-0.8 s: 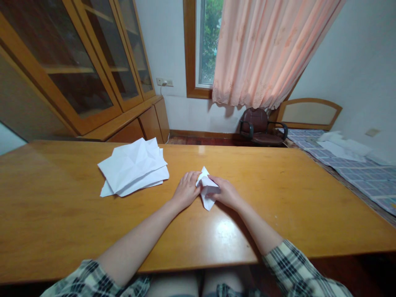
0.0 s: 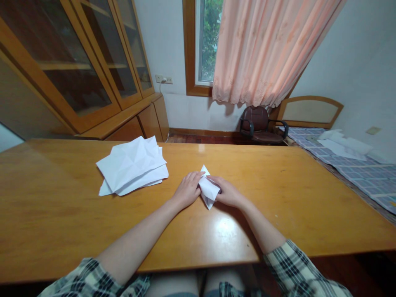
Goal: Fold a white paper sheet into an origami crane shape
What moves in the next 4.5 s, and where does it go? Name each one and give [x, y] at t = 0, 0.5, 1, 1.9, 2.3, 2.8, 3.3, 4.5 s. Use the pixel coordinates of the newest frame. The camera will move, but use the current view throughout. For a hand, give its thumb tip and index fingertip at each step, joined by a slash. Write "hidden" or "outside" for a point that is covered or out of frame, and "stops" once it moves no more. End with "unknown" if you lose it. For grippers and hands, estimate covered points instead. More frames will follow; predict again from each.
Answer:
left hand: [198, 187]/[206, 175] [198, 187]/[206, 172] [204, 197]/[204, 174] [205, 196]/[205, 174] [205, 195]/[205, 175] [204, 196]/[204, 175] [197, 185]/[200, 176] [201, 187]/[206, 182]
right hand: [212, 195]/[206, 178] [205, 199]/[204, 179] [210, 196]/[206, 178] [209, 199]/[206, 178] [211, 203]/[206, 177] [206, 202]/[205, 178] [208, 205]/[206, 178] [216, 190]/[203, 180]

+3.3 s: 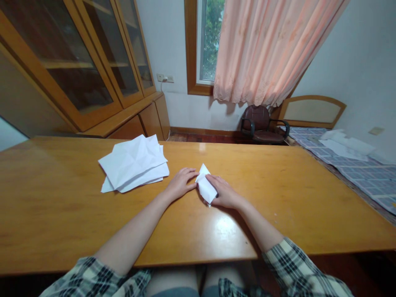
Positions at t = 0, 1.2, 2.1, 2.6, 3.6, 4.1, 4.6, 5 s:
left hand: [197, 184]/[200, 175] [201, 185]/[206, 181] [198, 180]/[204, 176] [198, 180]/[204, 177] [204, 184]/[208, 176] stops
right hand: [208, 203]/[206, 177] [215, 188]/[203, 179] [212, 188]/[207, 188] [200, 192]/[204, 176] [205, 180]/[209, 182] [209, 183]/[209, 179] stops

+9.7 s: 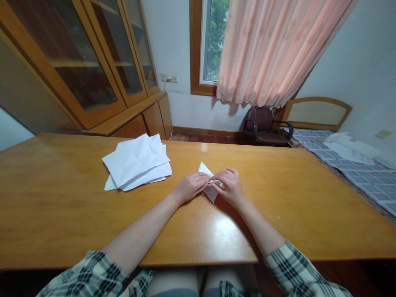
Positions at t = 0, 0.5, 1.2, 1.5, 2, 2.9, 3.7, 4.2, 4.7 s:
left hand: [209, 186]/[211, 183] [207, 185]/[212, 180] [203, 182]/[208, 178] [204, 183]/[210, 180] [204, 183]/[208, 180] [203, 182]/[207, 177] [201, 182]/[207, 179] [201, 178]/[205, 174] [201, 178]/[203, 174]
right hand: [211, 183]/[211, 182] [212, 183]/[213, 184] [213, 185]/[212, 185] [210, 186]/[208, 180] [209, 185]/[207, 184] [212, 186]/[205, 184] [213, 196]/[204, 188] [215, 198]/[203, 189] [216, 202]/[202, 188]

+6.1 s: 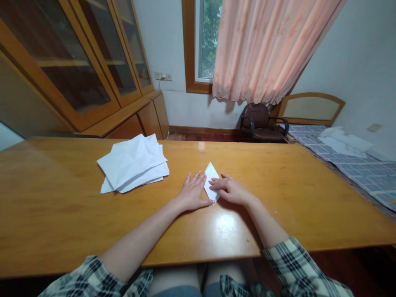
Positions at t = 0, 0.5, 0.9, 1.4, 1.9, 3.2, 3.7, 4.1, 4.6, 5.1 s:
folded white origami paper: [212, 182] [212, 184] [213, 184] [213, 185] [212, 186] [208, 182] [203, 184] stops
left hand: [214, 203]/[209, 177] [212, 192]/[209, 176] [214, 205]/[211, 177] [209, 211]/[211, 179] [210, 202]/[214, 189] [200, 179]/[207, 174] [199, 179]/[206, 171] [197, 179]/[204, 175] stops
right hand: [221, 192]/[209, 190] [221, 188]/[208, 186] [225, 180]/[214, 172] [232, 187]/[219, 179] [233, 186]/[220, 180] [218, 177]/[214, 174] [213, 182]/[209, 178] [212, 181]/[212, 183] [212, 182]/[215, 186] [208, 185]/[211, 185]

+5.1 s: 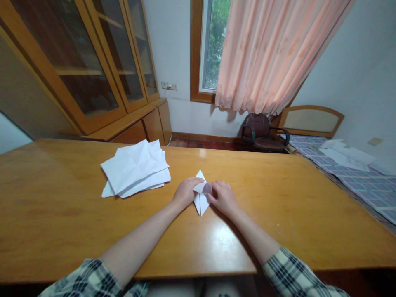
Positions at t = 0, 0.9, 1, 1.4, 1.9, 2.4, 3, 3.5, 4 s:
right hand: [210, 193]/[212, 193] [206, 195]/[207, 197] [207, 195]/[207, 195] [208, 195]/[203, 189] [206, 196]/[204, 185] stops

